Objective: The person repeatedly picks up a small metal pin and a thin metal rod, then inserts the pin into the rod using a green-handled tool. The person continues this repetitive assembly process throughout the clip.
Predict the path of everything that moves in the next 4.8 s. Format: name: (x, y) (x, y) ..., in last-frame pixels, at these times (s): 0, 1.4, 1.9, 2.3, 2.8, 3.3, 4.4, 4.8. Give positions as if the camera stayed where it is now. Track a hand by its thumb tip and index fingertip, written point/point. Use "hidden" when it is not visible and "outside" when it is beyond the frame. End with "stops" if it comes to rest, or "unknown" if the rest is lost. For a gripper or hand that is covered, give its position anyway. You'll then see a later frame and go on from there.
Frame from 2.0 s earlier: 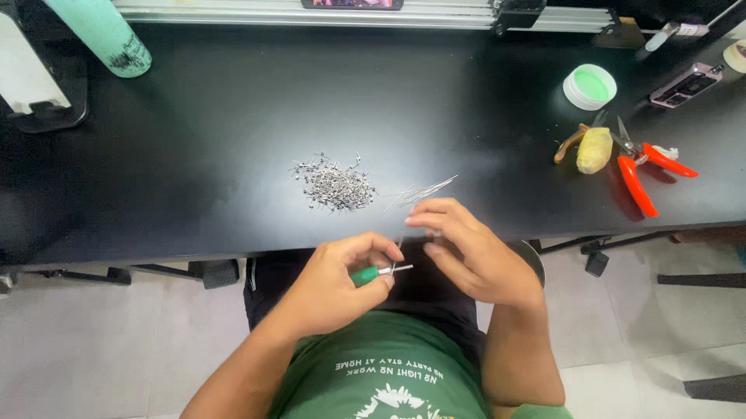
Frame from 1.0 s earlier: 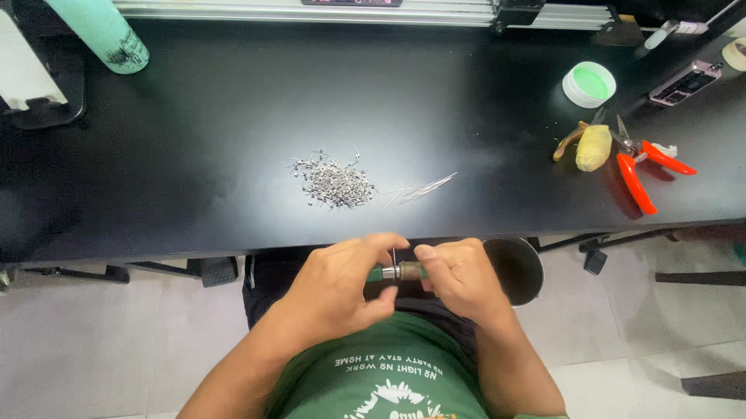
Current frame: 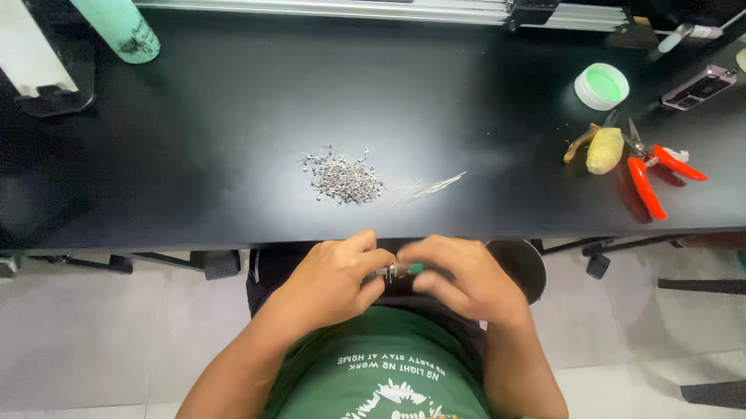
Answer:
green-handled tool with metal shaft: (378, 272) (298, 205) (309, 213) (360, 263) (372, 275) (370, 263) (375, 271) (373, 270)
green and metal winding cap: (409, 269) hidden hidden hidden hidden (426, 254) (410, 267) (408, 265)
thin metal rod: hidden (410, 195) (410, 199) (414, 235) (406, 255) (391, 240) (392, 277) (389, 270)
left hand: (374, 275)/(385, 270) (328, 196)/(308, 171) (339, 207)/(329, 183) (382, 269)/(398, 242) (390, 282)/(408, 260) (391, 269)/(394, 248) (379, 276)/(389, 269) (377, 273)/(388, 265)
right hand: (411, 274)/(401, 263) (424, 189)/(430, 188) (430, 189)/(435, 191) (427, 212)/(431, 215) (421, 235)/(414, 234) (424, 262)/(423, 254) (415, 267)/(407, 253) (411, 269)/(402, 256)

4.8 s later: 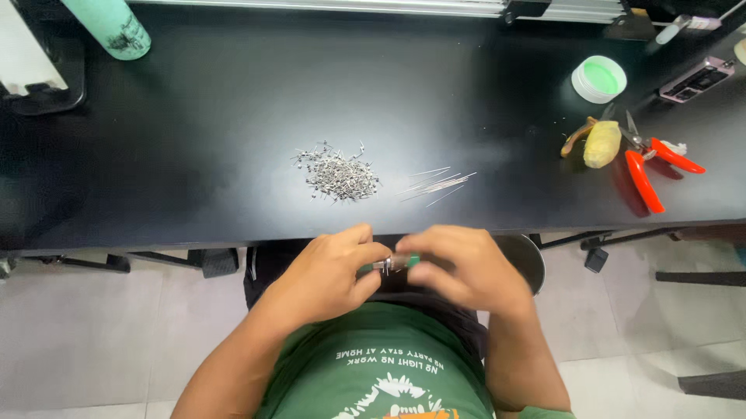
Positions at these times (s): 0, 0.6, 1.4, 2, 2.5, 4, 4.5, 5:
green-handled tool with metal shaft: (369, 268) (365, 256) (350, 249) (370, 268) (365, 259) (371, 262) (374, 268) (352, 233)
green and metal winding cap: (404, 262) (429, 244) hidden hidden (431, 238) (409, 256) (408, 267) (481, 191)
thin metal rod: hidden hidden (419, 190) (412, 253) (387, 249) (390, 254) (395, 268) hidden
left hand: (374, 271)/(385, 263) (379, 273)/(393, 207) (377, 249)/(382, 224) (390, 275)/(405, 250) (386, 271)/(391, 246) (379, 261)/(400, 236) (380, 271)/(403, 229) (375, 242)/(379, 178)
right hand: (407, 266)/(399, 253) (436, 251)/(422, 232) (438, 178)/(439, 183) (425, 227)/(427, 232) (430, 249)/(421, 223) (410, 255)/(404, 252) (415, 245)/(420, 282) (466, 198)/(457, 175)

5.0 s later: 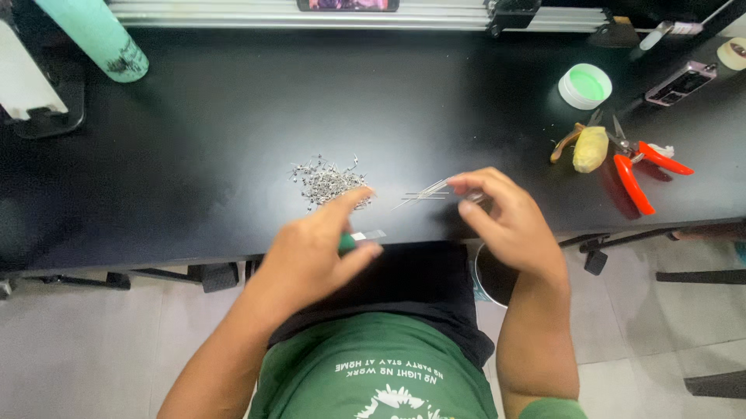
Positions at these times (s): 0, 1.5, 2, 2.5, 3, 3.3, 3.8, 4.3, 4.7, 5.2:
green-handled tool with metal shaft: (347, 242) (363, 268) (364, 278) (373, 274) (373, 274) (375, 274) (362, 271) (303, 195) (342, 251) (371, 282)
green and metal winding cap: (473, 198) (427, 252) (402, 274) (403, 268) (405, 272) (405, 270) (415, 264) (426, 261) (434, 259) (446, 256)
thin metal rod: hidden (384, 253) (391, 256) (386, 283) (388, 282) (388, 276) (382, 267) hidden hidden hidden
thin metal rod: hidden hidden hidden hidden hidden hidden hidden hidden (420, 194) (406, 279)
left hand: (371, 250)/(373, 187) (384, 274)/(386, 253) (382, 285)/(389, 267) (372, 275)/(375, 271) (376, 274)/(391, 265) (374, 272)/(379, 272) (378, 290)/(387, 221) (331, 194)/(316, 167) (371, 249)/(376, 223) (398, 287)/(411, 274)
right hand: (459, 204)/(449, 182) (427, 262)/(415, 240) (411, 280)/(409, 291) (404, 272)/(398, 251) (406, 274)/(401, 270) (405, 274)/(398, 268) (422, 268)/(411, 254) (449, 192)/(447, 175) (437, 178)/(441, 185) (403, 274)/(416, 274)

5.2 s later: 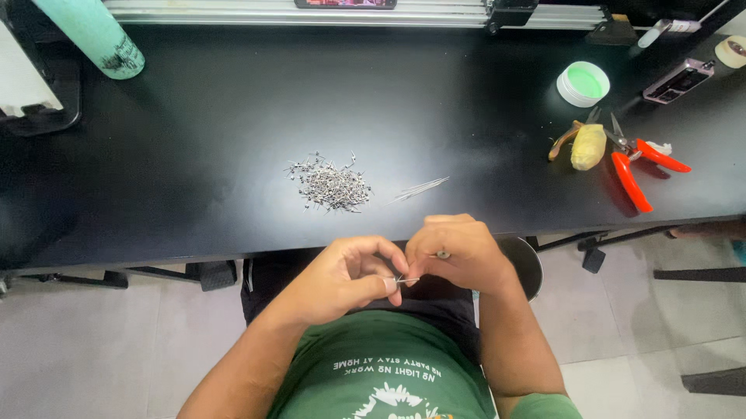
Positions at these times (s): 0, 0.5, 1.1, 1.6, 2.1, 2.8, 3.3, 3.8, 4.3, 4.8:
green-handled tool with metal shaft: (367, 279) (359, 267) (368, 275) (368, 276) (373, 274) (363, 266) (311, 222) (370, 276) (362, 264) (358, 269)
green and metal winding cap: (442, 254) (423, 251) (407, 271) (403, 272) (404, 269) (429, 249) (428, 249) (426, 249) (425, 249) (411, 255)
thin metal rod: (402, 277) (377, 239) (393, 282) (389, 259) (392, 272) (382, 260) hidden hidden hidden hidden
thin metal rod: hidden hidden hidden hidden hidden hidden (408, 194) (408, 262) (383, 248) (379, 244)
left hand: (394, 285)/(408, 272) (380, 276)/(382, 250) (383, 287)/(383, 259) (377, 278)/(394, 239) (376, 276)/(393, 260) (379, 284)/(384, 216) (343, 214)/(335, 186) (387, 283)/(406, 260) (382, 272)/(386, 249) (375, 273)/(382, 251)
right hand: (399, 272)/(412, 272) (427, 259)/(415, 239) (413, 269)/(412, 267) (411, 260)/(410, 277) (409, 247)/(422, 284) (430, 260)/(418, 237) (431, 181)/(431, 183) (417, 242)/(421, 245) (427, 258)/(418, 238) (424, 259)/(414, 265)

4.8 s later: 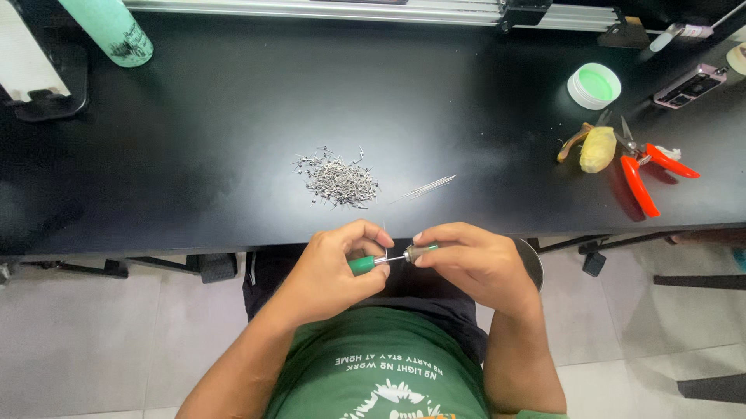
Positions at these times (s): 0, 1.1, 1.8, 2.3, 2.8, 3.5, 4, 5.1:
green-handled tool with metal shaft: (364, 265) (376, 271) (376, 274) (321, 204) (360, 258) (371, 269) (363, 267) (381, 271)
green and metal winding cap: (418, 253) (409, 265) (409, 274) (493, 179) (469, 202) (433, 235) (421, 256) (413, 269)
thin metal rod: (386, 241) (392, 276) (397, 274) hidden hidden hidden hidden hidden
thin metal rod: hidden hidden hidden hidden (415, 199) (394, 252) (385, 241) (399, 269)
left hand: (381, 270)/(389, 248) (378, 272)/(387, 268) (381, 278)/(403, 236) (347, 202)/(339, 168) (385, 260)/(397, 232) (391, 274)/(399, 252) (387, 270)/(386, 249) (387, 272)/(405, 255)
right hand: (431, 257)/(421, 263) (418, 255)/(408, 252) (412, 254)/(417, 291) (469, 183)/(461, 160) (439, 183)/(443, 187) (433, 249)/(417, 221) (429, 260)/(423, 262) (425, 251)/(427, 286)

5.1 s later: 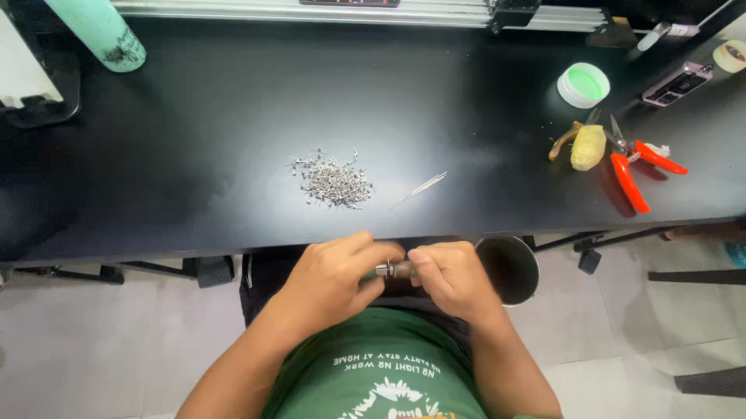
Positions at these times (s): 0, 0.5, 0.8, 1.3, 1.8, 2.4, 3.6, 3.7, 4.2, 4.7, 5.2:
green-handled tool with metal shaft: (372, 271) (370, 273) (371, 273) (325, 219) (332, 252) (364, 277) (371, 270) (365, 271) (368, 270) (370, 269) (307, 201)
green and metal winding cap: (403, 269) (403, 267) (404, 274) (482, 186) hidden hidden (396, 267) (401, 268) (403, 267) (401, 267) hidden
thin metal rod: hidden hidden hidden hidden (408, 196) (397, 268) (382, 280) (384, 283) (389, 266) (391, 267) hidden
left hand: (378, 272)/(395, 255) (374, 276)/(384, 271) (377, 277)/(399, 235) (353, 217)/(342, 170) (359, 247)/(362, 217) (385, 283)/(404, 263) (368, 271)/(377, 267) (375, 270)/(396, 243) (377, 270)/(397, 235) (376, 271)/(391, 236) (333, 198)/(321, 170)
right hand: (414, 250)/(418, 285) (407, 256)/(400, 259) (410, 252)/(414, 289) (463, 194)/(453, 171) (429, 178)/(431, 184) (406, 249)/(410, 251) (404, 283)/(397, 270) (406, 270)/(401, 266) (408, 249)/(422, 285) (406, 252)/(406, 286) (445, 191)/(440, 178)

